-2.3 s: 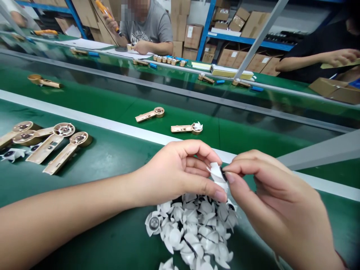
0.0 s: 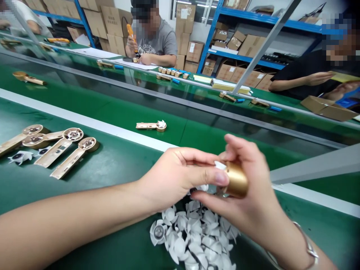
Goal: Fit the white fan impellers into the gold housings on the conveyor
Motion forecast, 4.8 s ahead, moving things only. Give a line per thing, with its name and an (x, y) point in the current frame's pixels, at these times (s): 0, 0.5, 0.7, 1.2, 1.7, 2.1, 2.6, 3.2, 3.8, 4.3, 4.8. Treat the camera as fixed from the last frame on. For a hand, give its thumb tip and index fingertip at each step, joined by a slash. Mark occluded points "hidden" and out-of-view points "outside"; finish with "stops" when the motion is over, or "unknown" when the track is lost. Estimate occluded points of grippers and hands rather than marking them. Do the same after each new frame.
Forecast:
gold fan housing: (233, 181) (207, 139) (211, 133) (173, 122) stops
white fan impeller: hidden hidden hidden hidden (170, 177) (168, 173) (153, 173) (162, 202) (164, 253) (155, 251) (115, 239)
white fan impeller: hidden hidden hidden hidden hidden (158, 183) (151, 188) stops
white fan impeller: hidden hidden hidden hidden (182, 203) (182, 215) stops
left hand: (233, 182)/(231, 172) (213, 163)/(203, 146) (210, 190)/(210, 166) (206, 212)/(207, 188) (167, 184)/(169, 172) (164, 174)/(167, 167) (161, 169)/(150, 166) (157, 202)/(160, 179) outside/(164, 236) outside/(157, 232) (122, 257)/(120, 216)
right hand: (200, 186)/(223, 138) (211, 141)/(213, 133) (222, 143)/(227, 134) (245, 269)/(255, 216) (254, 269)/(264, 216) (254, 263)/(267, 213) (293, 268)/(286, 258) (262, 246)/(259, 247) (181, 245)/(180, 269) (175, 240)/(173, 255) (148, 252)/(113, 247)

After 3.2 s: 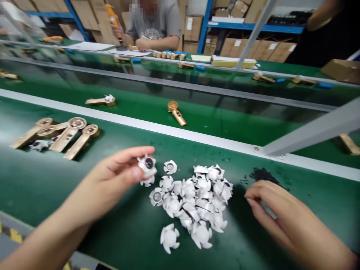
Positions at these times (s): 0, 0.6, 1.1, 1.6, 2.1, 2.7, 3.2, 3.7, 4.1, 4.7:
white fan impeller: (147, 165) (137, 200) (120, 201) (104, 187) (33, 196) (72, 193) (94, 202) (171, 125) (131, 89) (131, 89)
gold fan housing: (82, 142) (82, 142) (82, 142) (82, 142) (86, 145) (86, 203) (99, 208) (179, 140) (122, 94) (122, 94)
white fan impeller: (148, 180) (148, 180) (148, 180) (148, 180) (148, 180) (148, 180) (148, 180) (148, 180) (148, 180) (161, 150)
left hand: (144, 167)/(149, 151) (155, 234)/(146, 187) (147, 229)/(142, 186) (110, 199)/(109, 174) outside/(12, 190) (69, 212)/(67, 175) (95, 226)/(87, 185) (128, 188)/(133, 150) (142, 166)/(158, 164) (162, 153)/(163, 146)
right hand: (246, 202)/(244, 203) (159, 192)/(158, 208) (158, 192)/(155, 201) (131, 196)/(100, 191) (85, 142)/(87, 137) (107, 201)/(91, 174) (131, 207)/(84, 185) (173, 132)/(175, 125) (222, 124)/(224, 124) (255, 185)/(245, 183)

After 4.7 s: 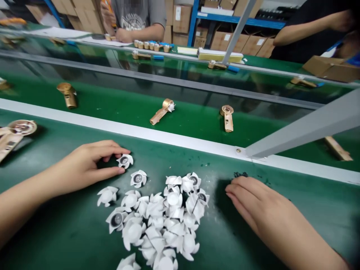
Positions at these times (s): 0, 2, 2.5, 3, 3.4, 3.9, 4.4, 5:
white fan impeller: (125, 160) hidden (153, 139) (153, 138) (155, 140) (154, 145) (156, 141) (158, 135)
gold fan housing: (227, 118) hidden (194, 135) (183, 141) (176, 144) (163, 146) (153, 147) (133, 138)

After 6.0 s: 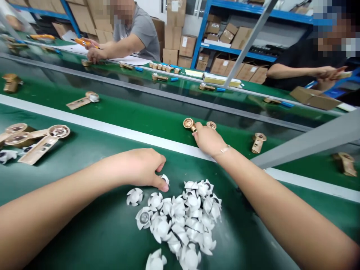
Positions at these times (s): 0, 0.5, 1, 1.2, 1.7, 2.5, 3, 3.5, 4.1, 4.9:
gold fan housing: (191, 127) (154, 122) stops
white fan impeller: (164, 181) (173, 161) (186, 165) (188, 174) (192, 173) (193, 173) (179, 162) (166, 153) (155, 180) (94, 138)
left hand: (169, 186)/(157, 173) (177, 172)/(171, 161) (185, 174)/(190, 165) (200, 194)/(202, 175) (203, 192)/(209, 170) (208, 192)/(207, 169) (163, 162)/(180, 159) (161, 162)/(162, 149) (175, 208)/(173, 175) (145, 158)/(139, 140)
right hand: (193, 134)/(197, 129) (242, 202)/(237, 199) (220, 182)/(216, 187) (202, 177)/(198, 182) (211, 178)/(205, 181) (210, 186)/(204, 183) (245, 194)/(240, 193) (243, 203)/(235, 208) (186, 184)/(185, 193) (157, 147)/(151, 139)

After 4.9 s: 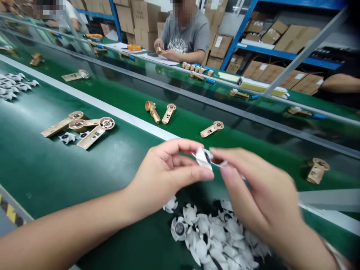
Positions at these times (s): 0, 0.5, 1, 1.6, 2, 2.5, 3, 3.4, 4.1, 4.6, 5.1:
white fan impeller: (204, 158) (152, 104) (193, 149) (194, 156) (194, 158) hidden hidden hidden hidden hidden hidden
gold fan housing: (169, 113) (161, 100) (210, 153) (213, 162) (207, 164) (169, 112) stops
white fan impeller: (170, 204) (170, 204) (170, 204) (170, 204) (170, 204) (170, 204) (179, 170) (179, 168) (162, 144) (135, 116) (160, 156)
gold fan housing: (212, 129) (212, 129) (212, 129) (212, 129) (212, 129) (212, 129) (212, 129) (212, 129) (212, 129) (149, 100) (204, 162)
left hand: (211, 174)/(201, 151) (165, 117)/(155, 101) (199, 170)/(195, 143) (205, 171)/(203, 149) (207, 167)/(205, 154) (163, 215)/(177, 207) (187, 187)/(185, 171) (187, 189)/(185, 160) (171, 154)/(167, 139) (143, 116)/(143, 114) (173, 176)/(174, 150)
right hand: (212, 159)/(202, 148) (160, 108)/(164, 112) (203, 166)/(197, 148) (211, 175)/(208, 150) (211, 178)/(209, 150) (213, 159)/(213, 155) (199, 170)/(201, 179) (192, 170)/(190, 179) (178, 143)/(171, 141) (147, 101)/(149, 91) (181, 174)/(185, 140)

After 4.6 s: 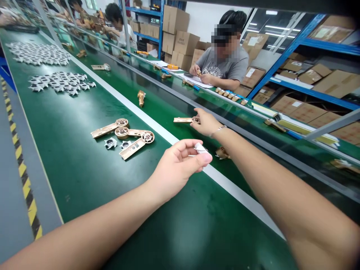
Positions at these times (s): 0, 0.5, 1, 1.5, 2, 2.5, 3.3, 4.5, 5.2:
white fan impeller: (201, 150) (269, 239) (265, 244) (290, 190) (333, 206) (333, 206) (333, 206) hidden hidden
gold fan housing: (187, 120) (291, 247) (284, 253) (306, 193) (356, 221) (356, 221) (356, 221) hidden hidden
gold fan housing: outside outside outside outside (219, 188) (147, 162) stops
white fan impeller: hidden hidden hidden hidden outside outside outside (293, 163) (322, 194)
gold fan housing: hidden hidden outside outside outside outside outside hidden (296, 190)
left hand: (216, 156)/(203, 147) (266, 261)/(260, 216) outside/(269, 228) (242, 196)/(232, 170) unknown
right hand: (190, 123)/(192, 114) (272, 258)/(273, 205) (267, 259)/(265, 224) (282, 188)/(288, 181) outside outside outside (243, 160)/(245, 154) (290, 196)/(294, 191)

